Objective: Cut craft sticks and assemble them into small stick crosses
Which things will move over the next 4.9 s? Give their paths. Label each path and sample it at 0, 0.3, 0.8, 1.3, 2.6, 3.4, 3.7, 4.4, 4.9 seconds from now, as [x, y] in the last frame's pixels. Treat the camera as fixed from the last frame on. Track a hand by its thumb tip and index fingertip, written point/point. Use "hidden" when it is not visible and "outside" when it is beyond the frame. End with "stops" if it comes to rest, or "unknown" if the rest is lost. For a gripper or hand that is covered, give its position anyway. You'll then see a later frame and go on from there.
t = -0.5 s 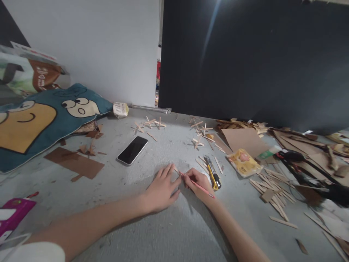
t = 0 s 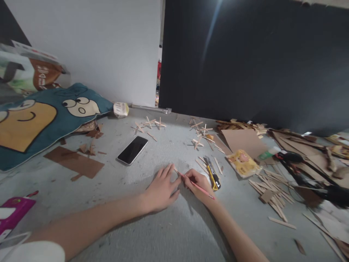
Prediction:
pink pencil: [197, 186] [198, 186] [202, 183] [192, 179] [186, 175] hidden hidden hidden hidden
yellow and black utility knife: [213, 174] [213, 174] [213, 174] [213, 174] [205, 164] [196, 172] [201, 170] [194, 173] [192, 175]
wooden craft stick: [177, 171] [177, 171] [177, 171] [178, 174] [179, 170] [180, 170] [181, 163] [178, 158] [179, 161]
left hand: [179, 191]/[181, 177] [179, 191]/[181, 177] [177, 189]/[182, 182] [174, 186]/[182, 182] [184, 177]/[175, 180] [172, 169]/[174, 173] [172, 165]/[175, 167] [179, 162]/[177, 165] [182, 166]/[179, 168]
right hand: [183, 176]/[187, 182] [183, 175]/[187, 181] [191, 170]/[189, 170] [197, 175]/[185, 165] [200, 163]/[200, 161] [192, 172]/[193, 172] [201, 170]/[200, 169] [191, 170]/[185, 161] [191, 171]/[183, 163]

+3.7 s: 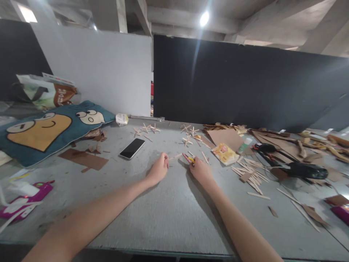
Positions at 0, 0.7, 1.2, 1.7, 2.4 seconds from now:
yellow and black utility knife: [190, 159] [181, 157] stops
wooden craft stick: [174, 157] [170, 151] [171, 153] stops
left hand: [167, 160]/[169, 162] [171, 154]/[170, 158] [174, 156]/[171, 160] stops
right hand: [192, 163]/[192, 163] [182, 161]/[177, 154] stops

